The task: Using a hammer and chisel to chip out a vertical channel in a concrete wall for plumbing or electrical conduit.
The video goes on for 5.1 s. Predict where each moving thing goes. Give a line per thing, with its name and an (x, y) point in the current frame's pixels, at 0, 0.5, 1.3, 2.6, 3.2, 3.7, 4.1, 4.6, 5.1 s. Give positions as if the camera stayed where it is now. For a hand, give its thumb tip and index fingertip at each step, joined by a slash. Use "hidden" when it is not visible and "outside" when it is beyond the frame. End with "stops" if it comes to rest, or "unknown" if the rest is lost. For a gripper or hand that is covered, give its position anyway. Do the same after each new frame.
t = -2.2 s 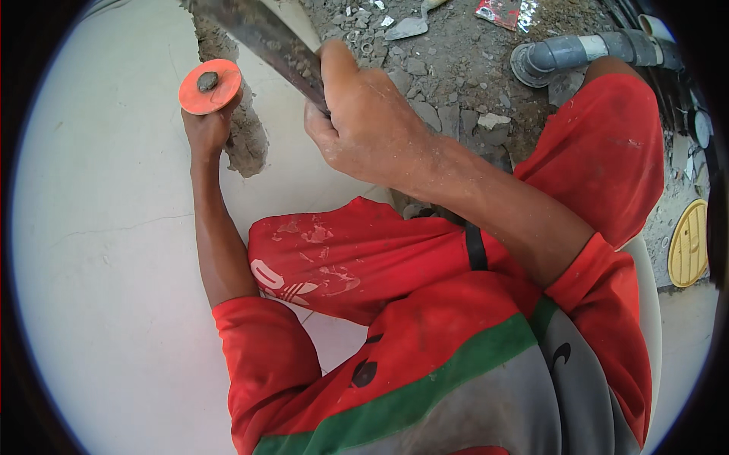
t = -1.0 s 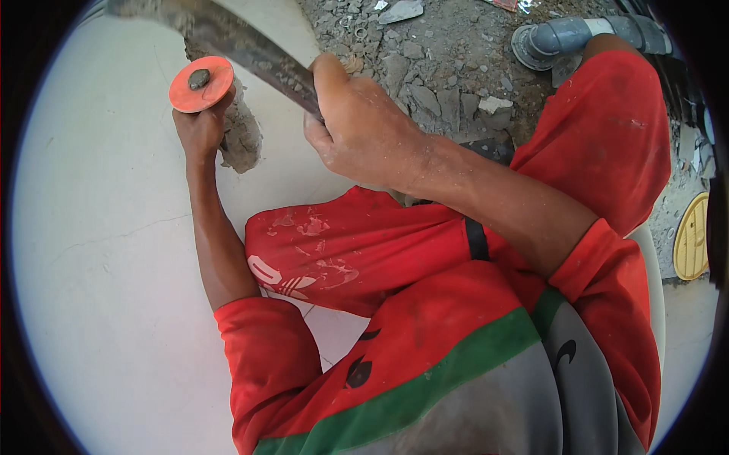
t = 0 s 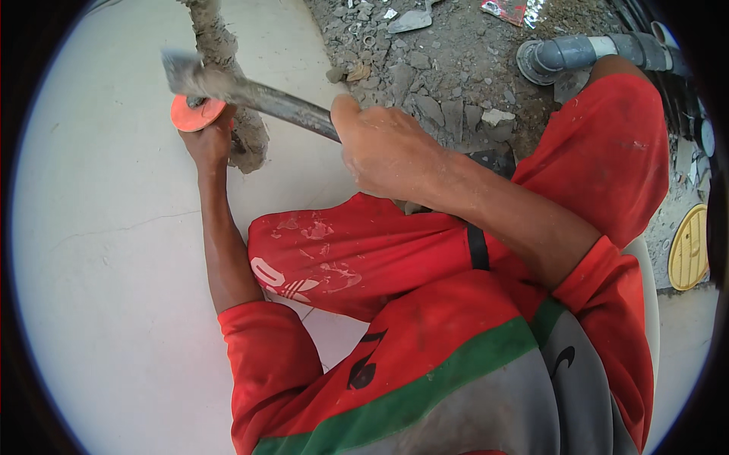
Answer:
chisel with orange hand guard: (200, 115) (178, 119) (221, 104) (207, 114) (207, 120) (210, 111) (197, 100) (220, 96) (202, 117)
metal-handled hammer: (267, 100) (252, 88) (262, 85) (278, 110) (263, 116) (251, 57) (283, 41) (285, 82) (278, 114)
left hand: (227, 97)/(219, 96) (215, 98)/(211, 105) (233, 86)/(223, 90) (240, 96)/(231, 93) (235, 107)/(230, 100) (232, 108)/(225, 109) (226, 93)/(224, 94) (246, 96)/(239, 88) (237, 103)/(227, 100)
right hand: (335, 138)/(347, 120) (351, 141)/(353, 127) (346, 127)/(348, 110) (336, 139)/(349, 119) (345, 148)/(344, 134) (316, 128)/(332, 108) (330, 105)/(345, 85) (340, 146)/(354, 134) (347, 153)/(356, 139)

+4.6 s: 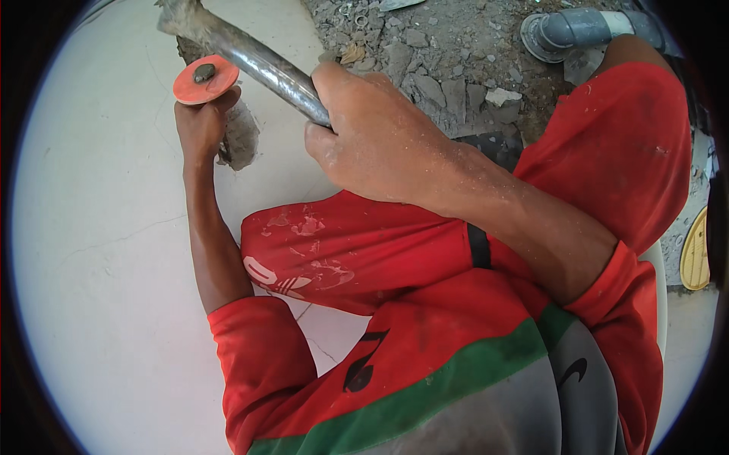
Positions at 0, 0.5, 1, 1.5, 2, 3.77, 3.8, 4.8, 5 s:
chisel with orange hand guard: (207, 84) (190, 108) (198, 92) (166, 119) (247, 66) (188, 99) (187, 101) (191, 113) (194, 109)
metal-handled hammer: (262, 64) (260, 98) (255, 28) (236, 31) outside (268, 8) (266, 7) (227, 46) (232, 27)
left hand: (234, 82)/(227, 74) (225, 90)/(214, 88) (215, 81)/(208, 84) (201, 90)/(195, 97) (258, 62)/(253, 59) (209, 88)/(205, 93) (209, 87)/(205, 92) (213, 94)/(206, 106) (213, 89)/(210, 101)
right hand: (327, 129)/(344, 114) (338, 136)/(347, 119) (297, 90)/(319, 68) (285, 116)/(306, 91) outside (265, 72)/(288, 36) (256, 74)/(281, 39) (304, 109)/(326, 89) (295, 95)/(320, 69)

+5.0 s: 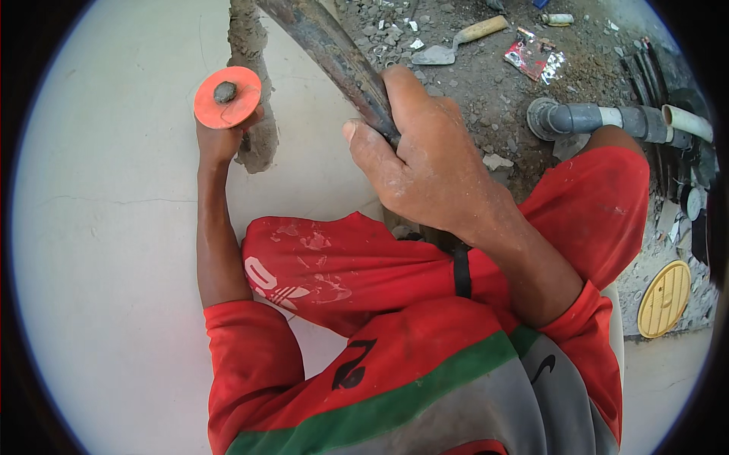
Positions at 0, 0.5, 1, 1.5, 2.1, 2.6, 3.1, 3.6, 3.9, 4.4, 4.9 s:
chisel with orange hand guard: (229, 102) (217, 100) (221, 94) (229, 76) (237, 82) (241, 83) (231, 90) (250, 58) (356, 120) (248, 228) (263, 232)
metal-handled hammer: (328, 49) (289, 106) (298, 56) (356, 59) (343, 58) (359, 69) (322, 61) (406, 51) (466, 118) (487, 111) hidden
wooden-handled trowel: (459, 38) (459, 38) (459, 38) (459, 38) (459, 38) (459, 38) (459, 38) (459, 38) (459, 38) (449, 36) outside
left hand: (253, 91)/(245, 100) (242, 89)/(234, 95) (239, 85)/(238, 90) (256, 77)/(251, 78) (255, 87)/(253, 85) (262, 93)/(252, 89) (257, 96)/(253, 86) (287, 55)/(278, 60) (361, 127)/(361, 109) (278, 222)/(267, 210) (282, 230)/(270, 223)
right hand: (362, 130)/(387, 117) (348, 145)/(359, 133) (344, 142)/(357, 128) (375, 128)/(401, 111) (361, 160)/(373, 144) (376, 131)/(396, 115) (355, 166)/(368, 153) (429, 125)/(444, 116) (471, 133)/(481, 127) (456, 42)/(458, 33) (301, 0)/outside

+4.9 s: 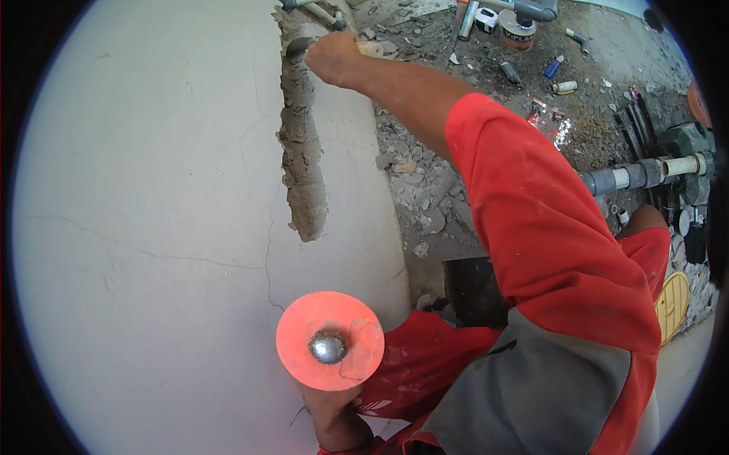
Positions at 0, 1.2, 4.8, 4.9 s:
chisel with orange hand guard: (329, 342) hidden hidden (360, 349)
wooden-handled trowel: (310, 47) (319, 110) (283, 195) (285, 155)
right hand: (317, 67)/(319, 66) (346, 154)/(343, 152) (268, 190)/(276, 198) (279, 189)/(288, 186)

